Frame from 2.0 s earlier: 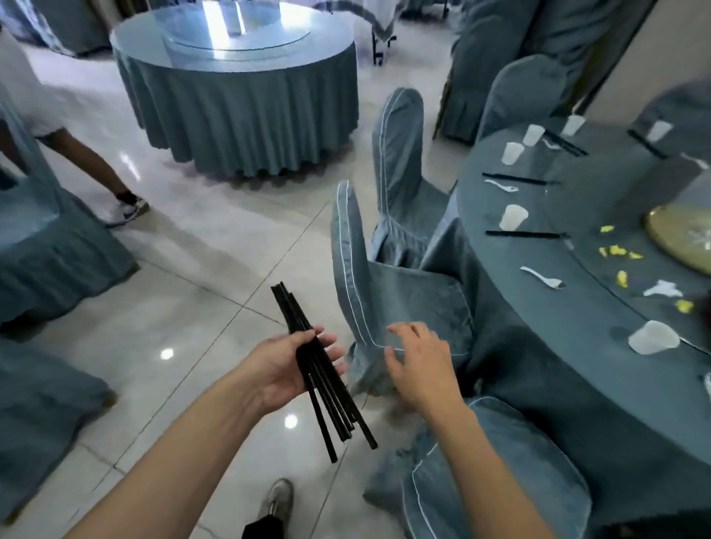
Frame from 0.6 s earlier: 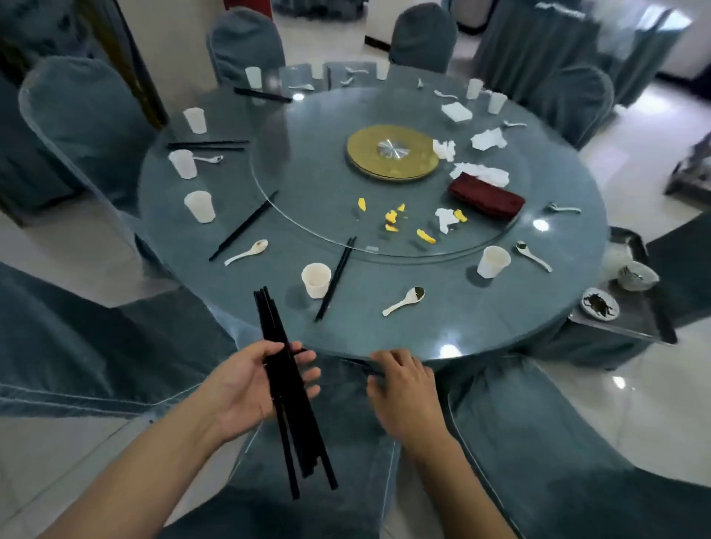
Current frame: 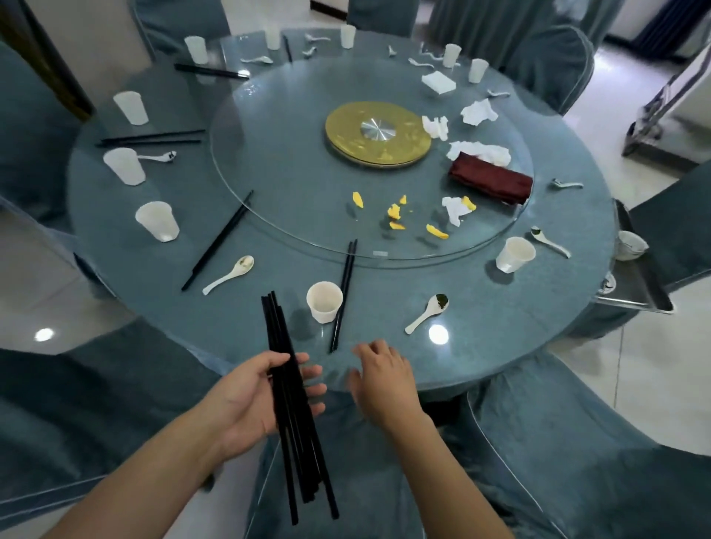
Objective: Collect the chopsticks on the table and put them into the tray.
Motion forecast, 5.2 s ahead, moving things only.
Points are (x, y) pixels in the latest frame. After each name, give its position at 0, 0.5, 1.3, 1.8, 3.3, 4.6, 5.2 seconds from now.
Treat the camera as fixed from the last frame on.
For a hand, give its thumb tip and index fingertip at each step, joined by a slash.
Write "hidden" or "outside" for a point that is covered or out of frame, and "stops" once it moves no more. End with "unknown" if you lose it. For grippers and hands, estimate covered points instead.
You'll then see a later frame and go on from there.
bundle of black chopsticks: (294, 400) (296, 378) (285, 398) (192, 415) (22, 269) (49, 251) outside
pair of black chopsticks: (343, 296) (355, 304) (364, 333) (220, 385) hidden hidden hidden
pair of black chopsticks: (218, 240) (218, 240) (218, 240) (218, 240) (223, 227) (213, 265) hidden
left hand: (291, 360)/(310, 360) (295, 342)/(312, 344) (282, 362)/(298, 363) (196, 375)/(215, 377) (34, 244)/(62, 246) (64, 233)/(80, 236) outside
right hand: (355, 366)/(354, 351) (359, 385)/(357, 368) (379, 371)/(384, 377) (213, 443)/(224, 454) (170, 255)/(184, 254) (169, 275)/(174, 285) outside

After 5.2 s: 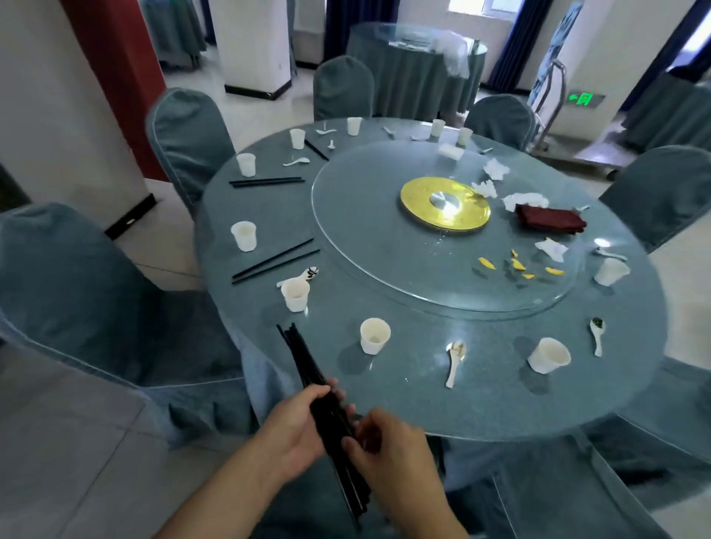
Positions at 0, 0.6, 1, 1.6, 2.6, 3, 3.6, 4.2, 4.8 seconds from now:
bundle of black chopsticks: (328, 417) (132, 393) (79, 341) (146, 259) (178, 229) (171, 227) (115, 210) (75, 151) (106, 125)
pair of black chopsticks: (274, 260) (274, 260) (274, 260) (274, 260) (264, 273) (238, 258) hidden hidden hidden
left hand: (332, 393)/(342, 388) (145, 358)/(150, 356) (96, 313)/(104, 312) (157, 241)/(171, 244) (192, 221)/(200, 226) (184, 218)/(191, 223) (131, 203)/(132, 198) (92, 143)/(92, 139) (122, 119)/(123, 118)
right hand: (342, 448)/(364, 451) (211, 355)/(231, 333) (168, 318)/(188, 307) (222, 276)/(234, 274) (246, 282)/(243, 292) (220, 267)/(219, 271) (96, 204)/(106, 213) (113, 173)/(129, 172) (151, 157)/(166, 159)

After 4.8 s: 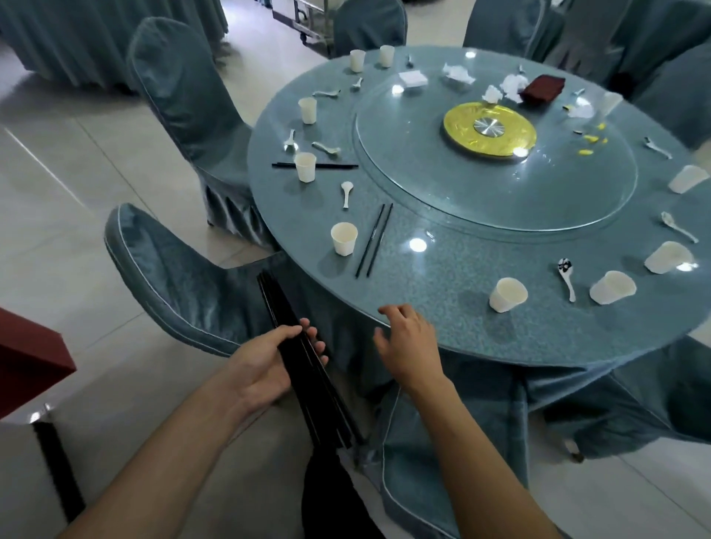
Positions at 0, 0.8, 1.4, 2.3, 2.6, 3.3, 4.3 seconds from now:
bundle of black chopsticks: (304, 362) (301, 252) (298, 242) (205, 211) (131, 215) (66, 171) (196, 97)
left hand: (307, 330)/(315, 324) (311, 238)/(316, 236) (308, 227)/(313, 228) (204, 190)/(208, 188) (137, 192)/(142, 194) (78, 158)/(78, 151) (209, 91)/(211, 90)
right hand: (378, 330)/(381, 313) (366, 248)/(384, 249) (382, 261)/(388, 268) (220, 216)/(228, 214) (122, 213)/(132, 203) (138, 169)/(152, 158) (256, 151)/(272, 153)

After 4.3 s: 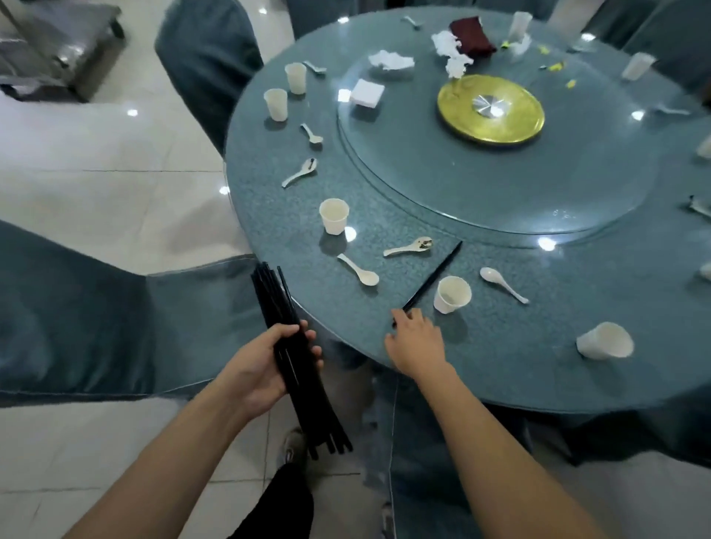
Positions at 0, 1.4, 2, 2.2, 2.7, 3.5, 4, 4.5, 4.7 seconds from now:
bundle of black chopsticks: (298, 358) (305, 361) (132, 380) (21, 395) outside outside outside outside outside
pair of black chopsticks: (429, 281) (347, 317) hidden hidden hidden hidden hidden hidden hidden
left hand: (302, 329)/(311, 325) (313, 337)/(323, 338) (143, 350)/(138, 342) (37, 363)/(25, 356) outside outside outside outside outside
right hand: (390, 334)/(397, 317) (344, 382)/(349, 380) (129, 405)/(152, 397) (41, 373)/(64, 368) outside outside outside (51, 10)/(65, 4) outside

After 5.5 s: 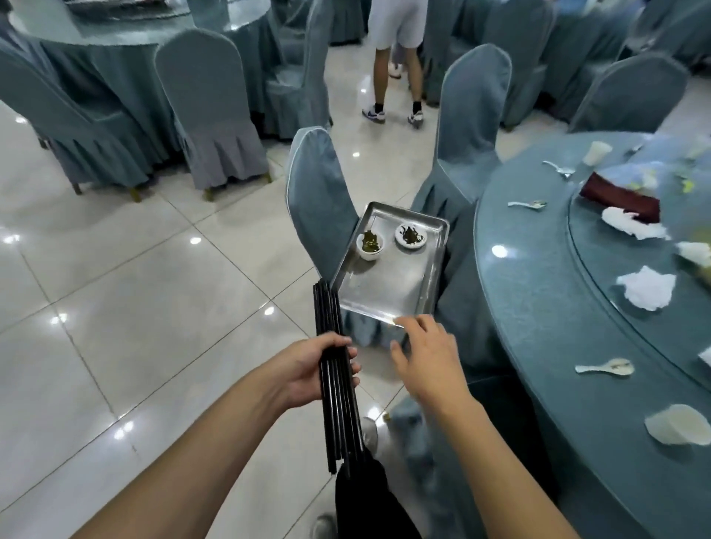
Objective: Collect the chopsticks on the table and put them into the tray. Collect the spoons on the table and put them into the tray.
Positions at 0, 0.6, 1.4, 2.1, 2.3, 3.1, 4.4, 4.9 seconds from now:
bundle of black chopsticks: (338, 376) (368, 265) (377, 273) (383, 274) (393, 281) stops
white ceramic spoon: (528, 204) (528, 204) (528, 204) (528, 204) (528, 204) (528, 204) (535, 217) (530, 252)
left hand: (350, 346)/(352, 351) (378, 270)/(379, 261) (382, 273)/(386, 272) (381, 281)/(385, 269) (391, 265)/(394, 254) (474, 195)/(480, 190) (533, 214)/(532, 215) (538, 253)/(547, 253)
right hand: (395, 343)/(397, 325) (413, 257)/(412, 248) (403, 286)/(404, 275) (403, 286)/(406, 273) (408, 272)/(412, 259) (494, 214)/(509, 205) (539, 260)/(551, 261) (577, 322)/(585, 331)

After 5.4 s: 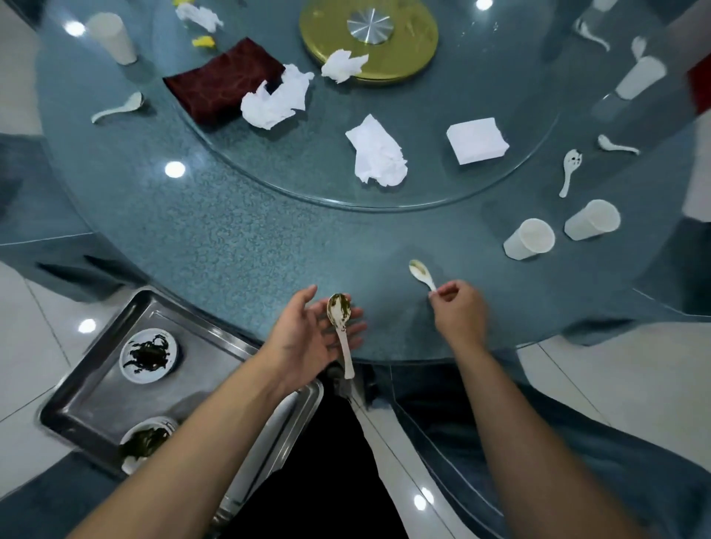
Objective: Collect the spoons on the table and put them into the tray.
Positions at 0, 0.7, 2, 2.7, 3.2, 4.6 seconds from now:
white ceramic spoon: (424, 277) (486, 388) (702, 318) (650, 241) (643, 225) hidden
white ceramic spoon: (570, 171) (570, 171) (570, 171) (570, 171) (586, 181) (683, 176)
left hand: (319, 291)/(352, 301) (478, 350)/(505, 357) (707, 280)/outside (646, 219)/(636, 216) (636, 206)/(626, 203) (671, 167)/(658, 162)
right hand: (431, 294)/(437, 296) (522, 409)/(531, 429) outside (593, 186)/(571, 173) (608, 187)/(605, 187) (625, 146)/(629, 148)

